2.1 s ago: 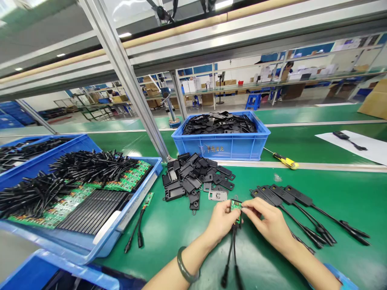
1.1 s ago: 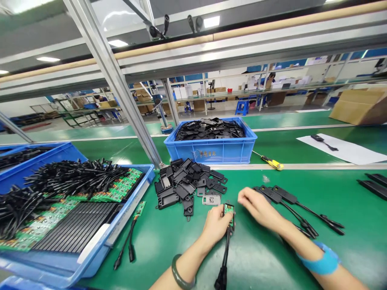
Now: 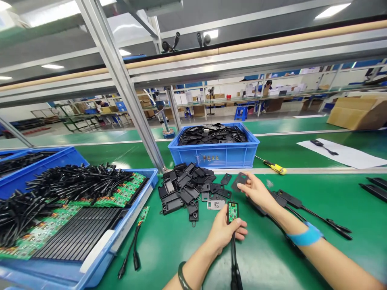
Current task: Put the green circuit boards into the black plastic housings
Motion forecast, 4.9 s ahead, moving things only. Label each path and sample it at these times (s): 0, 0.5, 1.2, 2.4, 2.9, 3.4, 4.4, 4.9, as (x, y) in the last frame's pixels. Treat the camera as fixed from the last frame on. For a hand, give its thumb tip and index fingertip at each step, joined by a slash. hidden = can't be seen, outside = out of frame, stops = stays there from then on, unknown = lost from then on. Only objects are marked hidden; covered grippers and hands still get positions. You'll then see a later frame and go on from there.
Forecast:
black plastic housing base: (233, 214) (237, 218) (240, 221) hidden hidden hidden hidden hidden
black plastic housing cover: (240, 182) (241, 216) (241, 219) (255, 202) (250, 205) stops
green circuit board with black cables: (143, 214) (143, 214) (143, 214) hidden (152, 213) (176, 197) (232, 206) (232, 207)
left hand: (246, 219)/(238, 209) (256, 237)/(248, 216) (251, 230)/(248, 216) (168, 210)/(165, 208) (144, 225)/(141, 225) (176, 214)/(173, 208) (227, 199)/(227, 201) (241, 215)/(230, 197)
right hand: (236, 183)/(237, 177) (245, 210)/(239, 203) (246, 205)/(246, 215) (252, 210)/(245, 201) (244, 224)/(235, 222) (236, 230)/(227, 224) (244, 217)/(237, 207) (245, 218)/(237, 206)

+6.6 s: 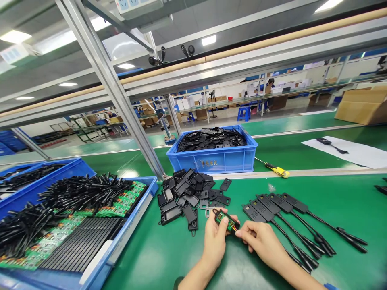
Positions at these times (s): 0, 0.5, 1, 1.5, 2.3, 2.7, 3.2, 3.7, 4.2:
green circuit board with black cables: (227, 222) (234, 229) (236, 232) (233, 228) (230, 218) hidden hidden hidden hidden
black plastic housing base: (226, 222) (233, 232) (235, 233) (233, 231) (230, 220) (231, 223) (235, 225) stops
black plastic housing cover: (226, 184) (226, 184) (226, 184) (226, 184) (226, 182) (236, 216) (237, 223) stops
left hand: (228, 216)/(226, 213) (238, 231)/(240, 230) (239, 237)/(245, 237) (241, 226)/(238, 225) (242, 229)/(235, 215) (250, 245)/(242, 220) (253, 245)/(246, 223) (252, 238)/(247, 223) (251, 237)/(245, 221)
right hand: (236, 230)/(245, 243) (243, 226)/(236, 226) (241, 227)/(239, 231) (251, 201)/(251, 206) (223, 181)/(226, 179) (239, 205)/(236, 201) (241, 216)/(240, 210) (241, 210)/(241, 216) (241, 212)/(243, 215)

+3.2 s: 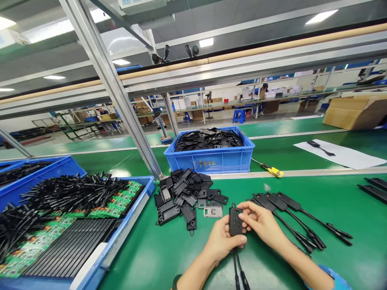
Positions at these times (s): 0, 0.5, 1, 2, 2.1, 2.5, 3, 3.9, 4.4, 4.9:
black plastic housing cover: (236, 222) (237, 223) (236, 222) (295, 194) (294, 194) (290, 192) (285, 192) (370, 191) (363, 187) (359, 187)
assembled black housing with cables: (276, 201) (276, 201) (276, 201) (276, 201) (276, 201) (276, 201) (278, 198) (356, 191) (350, 189) (348, 190)
left hand: (252, 242)/(244, 221) (251, 235)/(245, 222) (250, 234)/(242, 220) (244, 234)/(236, 208) (244, 234)/(236, 208) (244, 235)/(238, 211) (244, 235)/(239, 212) unknown
right hand: (239, 214)/(238, 209) (240, 208)/(239, 215) (239, 210)/(240, 213) (303, 196)/(291, 187) (299, 196)/(289, 188) (288, 196)/(285, 186) (273, 201)/(276, 188) (364, 192)/(383, 195) (350, 185)/(366, 187) (338, 184)/(366, 187)

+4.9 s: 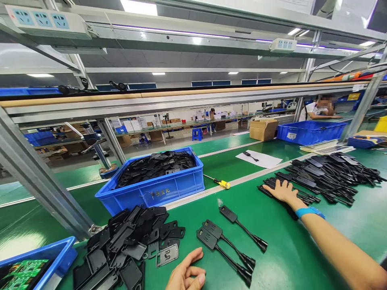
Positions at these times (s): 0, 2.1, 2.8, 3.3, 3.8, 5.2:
black plastic housing cover: (207, 238) (268, 189) hidden hidden hidden hidden
assembled black housing with cables: (212, 229) (271, 184) hidden hidden hidden hidden
left hand: (201, 275)/(200, 251) (208, 273)/(206, 256) outside unknown

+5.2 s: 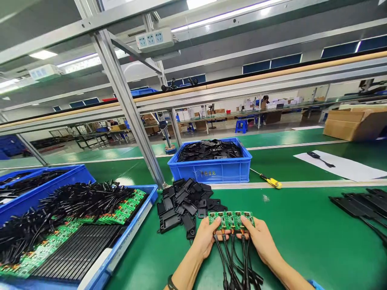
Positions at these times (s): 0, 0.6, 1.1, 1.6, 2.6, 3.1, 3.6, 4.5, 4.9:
panel of green circuit boards with cables: (230, 220) (230, 222) (232, 221) (232, 223) (233, 222) (236, 223) (237, 223) (221, 218) (167, 221)
left hand: (225, 217)/(224, 218) (230, 221)/(229, 223) (226, 217)/(226, 218) (238, 227)/(232, 228) (227, 219)/(229, 220) (234, 223)/(235, 225) (239, 230)/(237, 231) (233, 226)/(223, 213) (161, 235)/(162, 212)
right hand: (239, 215)/(238, 223) (236, 219)/(239, 226) (236, 219)/(234, 220) (233, 222)/(236, 227) (232, 224)/(237, 218) (233, 224)/(233, 215) (233, 222)/(234, 223) (232, 224)/(235, 232) (238, 217)/(236, 220)

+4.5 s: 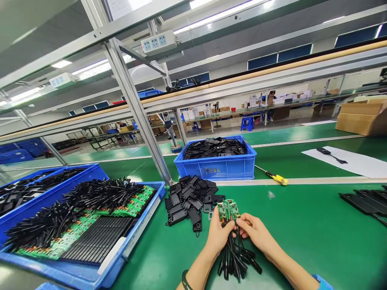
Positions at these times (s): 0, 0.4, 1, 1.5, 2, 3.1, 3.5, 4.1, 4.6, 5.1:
panel of green circuit boards with cables: (226, 212) (175, 214) (156, 222) stops
green circuit board with black cables: (234, 211) (237, 205) (234, 211) (232, 208) (228, 212) (225, 217) (227, 218) (235, 232) (236, 232) (234, 227)
black plastic housing base: hidden hidden (183, 214) (222, 208) (227, 214) (225, 217) (227, 219) (235, 233) (235, 233) (234, 231)
left hand: (237, 220)/(228, 208) (170, 226)/(170, 206) (173, 221)/(180, 206) (231, 216)/(227, 203) (231, 216)/(229, 203) (228, 212)/(226, 209) (231, 212)/(229, 211) (241, 234)/(244, 232) (240, 237)/(244, 235) (240, 228)/(238, 227)
right hand: (237, 218)/(240, 226) (242, 211)/(241, 215) (242, 213)/(240, 210) (244, 213)/(242, 212) (237, 220)/(241, 223) (234, 224)/(239, 238) (233, 226)/(241, 239) (239, 225)/(235, 227) (240, 224)/(239, 229) (256, 204)/(256, 209)

